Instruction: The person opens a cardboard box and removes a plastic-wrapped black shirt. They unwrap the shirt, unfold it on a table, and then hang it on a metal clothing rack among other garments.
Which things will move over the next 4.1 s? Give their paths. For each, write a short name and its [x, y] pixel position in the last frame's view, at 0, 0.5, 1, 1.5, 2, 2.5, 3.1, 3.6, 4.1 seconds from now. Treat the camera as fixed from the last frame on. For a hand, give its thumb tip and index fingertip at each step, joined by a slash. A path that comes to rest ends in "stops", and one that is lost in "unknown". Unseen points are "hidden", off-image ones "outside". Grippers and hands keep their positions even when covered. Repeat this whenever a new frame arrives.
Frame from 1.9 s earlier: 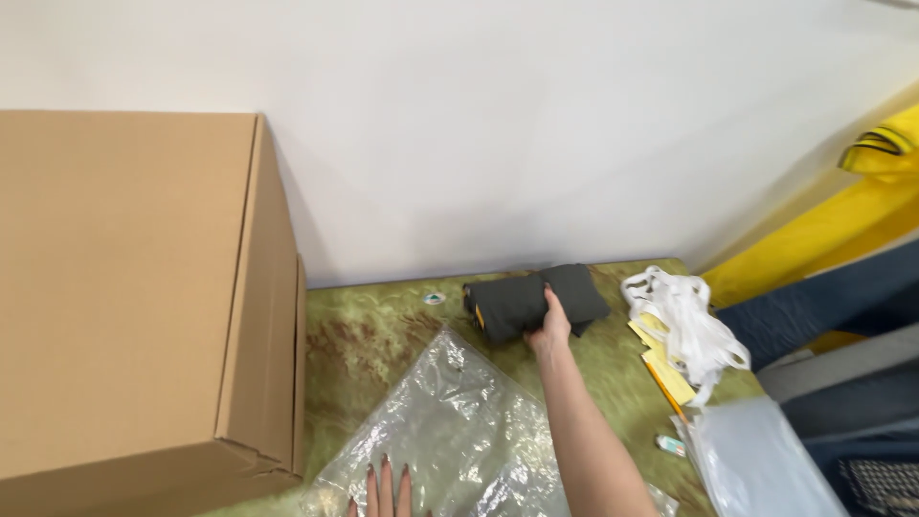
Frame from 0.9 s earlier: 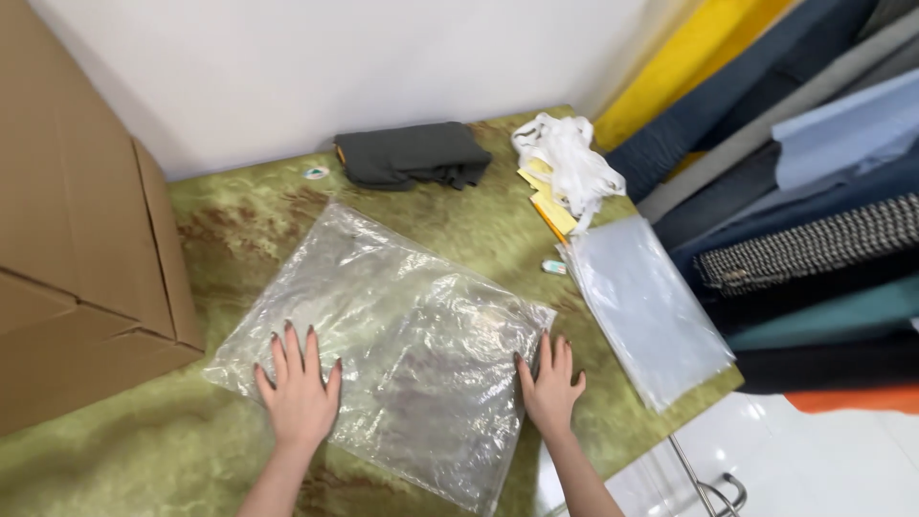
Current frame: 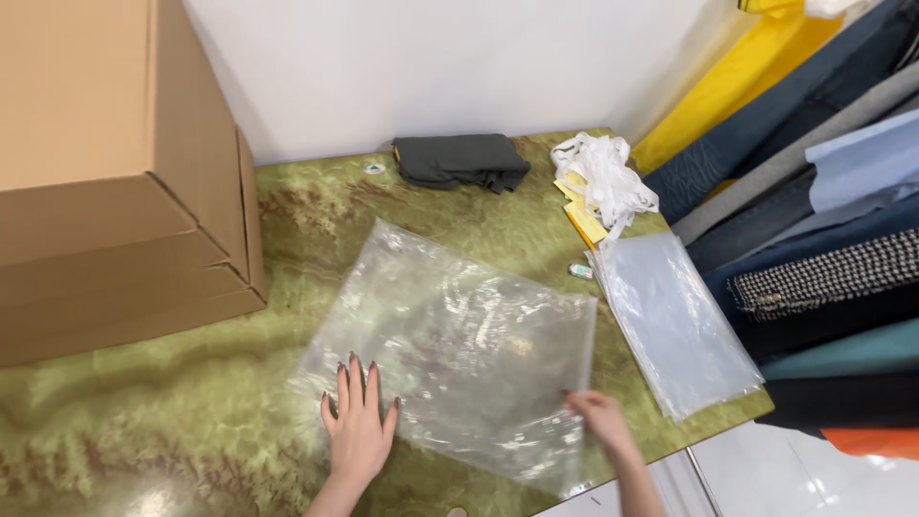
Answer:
clear plastic bag: [462, 352] [479, 352] [428, 337] [428, 324] [429, 325] [522, 319] [698, 307] [700, 297] [671, 280]
left hand: [395, 401]/[372, 367] [390, 404]/[372, 368] [352, 386]/[353, 356] [397, 365]/[381, 328] [388, 344]/[364, 320] [469, 344]/[469, 345] [656, 335]/[644, 347] [602, 316]/[595, 316] [475, 312]/[449, 289]
right hand: [573, 400]/[567, 405] [545, 328]/[548, 354] [380, 331]/[388, 346] [434, 310]/[454, 278] [476, 319]/[504, 308] [578, 309]/[572, 305] [718, 286]/[735, 264] [682, 277]/[695, 259] [542, 221]/[546, 189]

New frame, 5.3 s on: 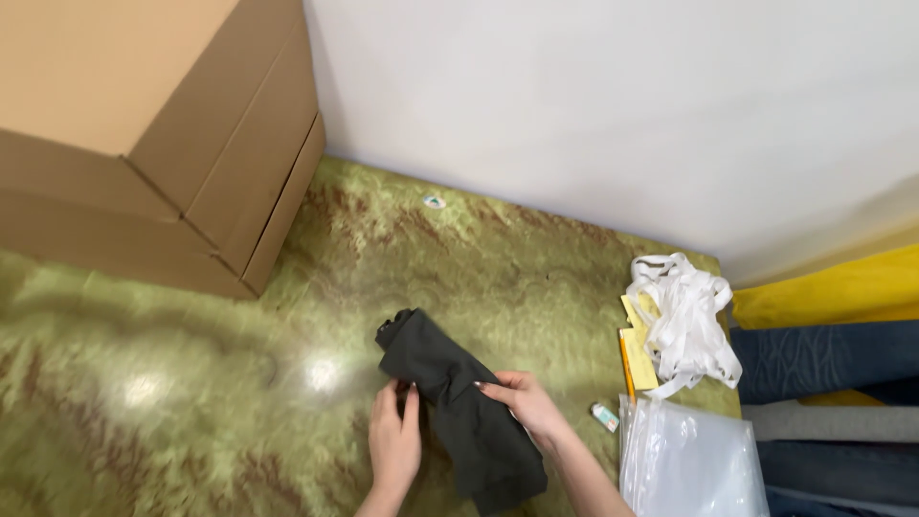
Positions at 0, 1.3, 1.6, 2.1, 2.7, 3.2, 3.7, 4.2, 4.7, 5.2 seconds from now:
black printed T-shirt: [459, 409] [502, 437] [498, 441] [478, 428] [436, 416] [441, 419] [413, 421] [403, 412] [390, 425] [378, 423]
left hand: [412, 388]/[403, 378] [490, 445]/[473, 377] [467, 428]/[439, 366] [410, 429]/[367, 389] [272, 419]/[227, 397] [298, 428]/[280, 389] [233, 461]/[172, 443] [68, 479]/[33, 482] [171, 483]/[149, 460] [117, 448]/[106, 445]
right hand: [480, 387]/[477, 391] [559, 436]/[555, 437] [566, 440]/[561, 437] [552, 421]/[591, 395] [479, 429]/[501, 392] [481, 436]/[503, 399] [490, 434]/[507, 396] [492, 434]/[508, 397] [460, 426]/[477, 393] [276, 445]/[304, 436]

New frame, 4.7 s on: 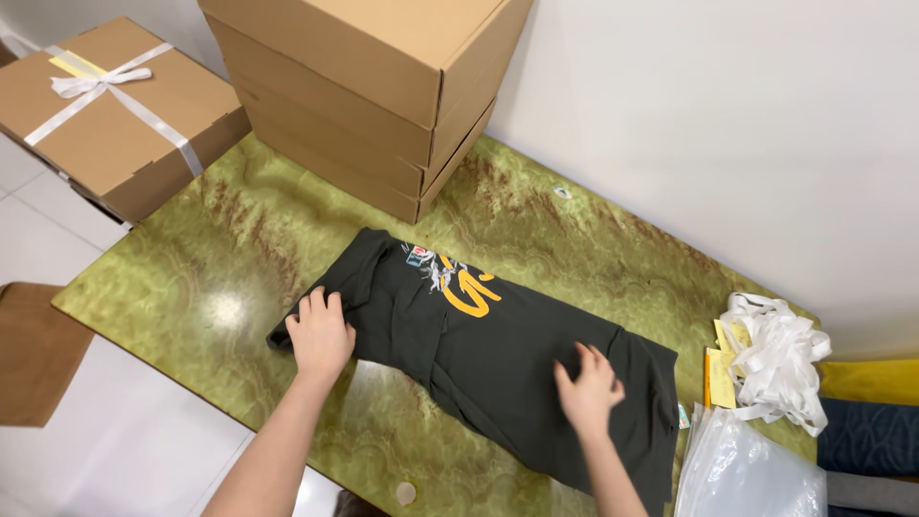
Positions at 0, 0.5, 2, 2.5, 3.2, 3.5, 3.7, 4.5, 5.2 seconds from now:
black printed T-shirt: [491, 352] [470, 339] [401, 340] [407, 351] [406, 346] [402, 345] [402, 340] [393, 295] [424, 317]
left hand: [341, 324]/[334, 301] [305, 291]/[298, 287] [219, 419]/[225, 415] [236, 419]/[230, 408] [257, 385]/[249, 399] [281, 337]/[275, 352] [311, 321]/[304, 335] [284, 276]/[252, 243] [278, 319]/[263, 334]
right hand: [556, 365]/[575, 345] [419, 324]/[436, 327] [347, 454]/[356, 461] [335, 378]/[351, 351] [385, 366]/[385, 365] [349, 371]/[375, 325] [304, 375]/[329, 318] [496, 173]/[516, 174] [513, 351]/[532, 363]

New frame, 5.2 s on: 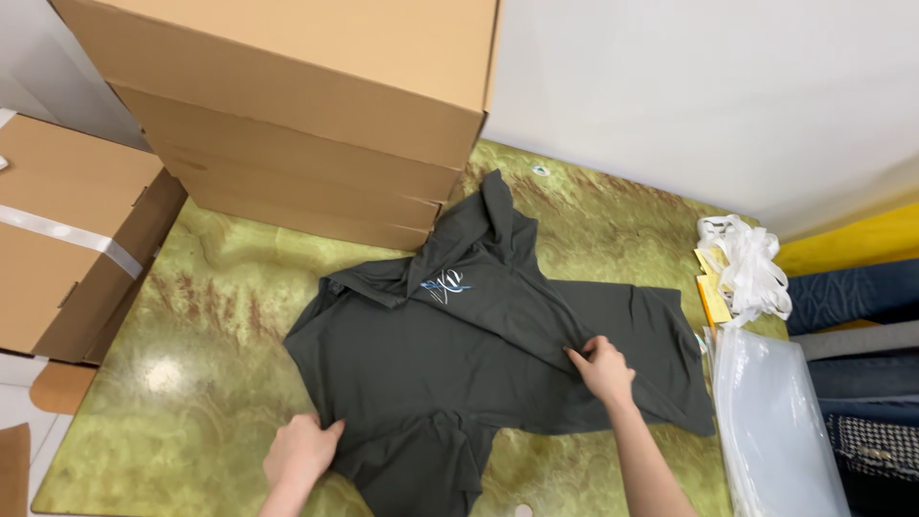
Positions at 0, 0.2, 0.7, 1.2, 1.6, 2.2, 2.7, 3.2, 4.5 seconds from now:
black printed T-shirt: [481, 352] [470, 362] [398, 397] [401, 397] [404, 387] [409, 373] [393, 378] [415, 393] [449, 411]
left hand: [340, 419]/[324, 438] [306, 416]/[294, 408] [272, 403]/[227, 385] [401, 452]/[362, 419] [403, 446]/[364, 411] [425, 454]/[397, 412] [468, 457]/[439, 412] [427, 505]/[410, 450] [391, 393]/[378, 369]
right hand: [569, 351]/[586, 354] [572, 364]/[576, 371] [483, 466]/[497, 460] [499, 472]/[528, 480] [604, 343]/[605, 343] [610, 383]/[641, 371] [580, 466]/[591, 473] [682, 445]/[680, 456] [571, 377]/[585, 358]

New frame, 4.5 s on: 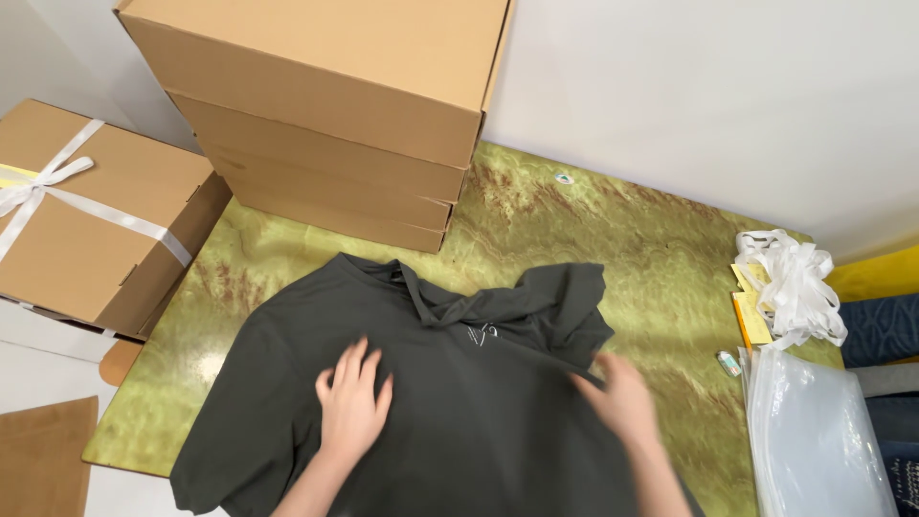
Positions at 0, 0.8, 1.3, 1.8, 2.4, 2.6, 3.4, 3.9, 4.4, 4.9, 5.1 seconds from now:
black printed T-shirt: [445, 402] [422, 384] [465, 422] outside outside outside outside outside outside outside outside
left hand: [389, 378]/[379, 354] [405, 299]/[404, 279] [417, 327]/[415, 320] [463, 459]/[469, 449] outside outside outside outside outside outside outside
right hand: [573, 380]/[591, 363] [475, 304]/[479, 303] [590, 359]/[592, 361] outside outside outside outside unknown

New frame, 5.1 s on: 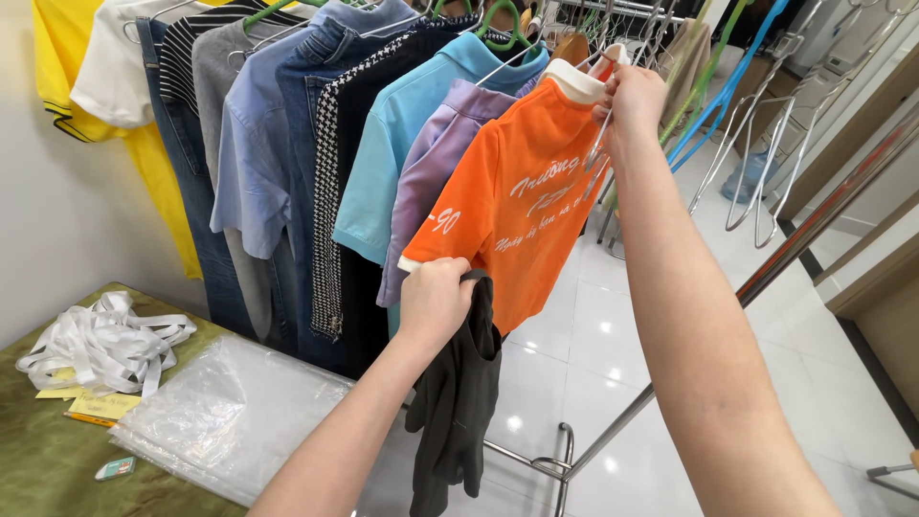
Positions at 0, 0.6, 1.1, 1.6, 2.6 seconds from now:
black printed T-shirt: [457, 391] [442, 394] [450, 403] [462, 426] [450, 454]
silver wire hanger: [606, 129] [622, 129] [613, 276] [587, 374] [638, 401]
left hand: [467, 280]/[452, 292] [464, 283]/[459, 288] [466, 296]/[466, 291] [474, 322]/[474, 317] [454, 342]/[445, 352]
right hand: [618, 87]/[619, 79] [633, 96]/[633, 74] [608, 276]/[605, 246] [626, 399]/[615, 391] [699, 416]/[690, 438]

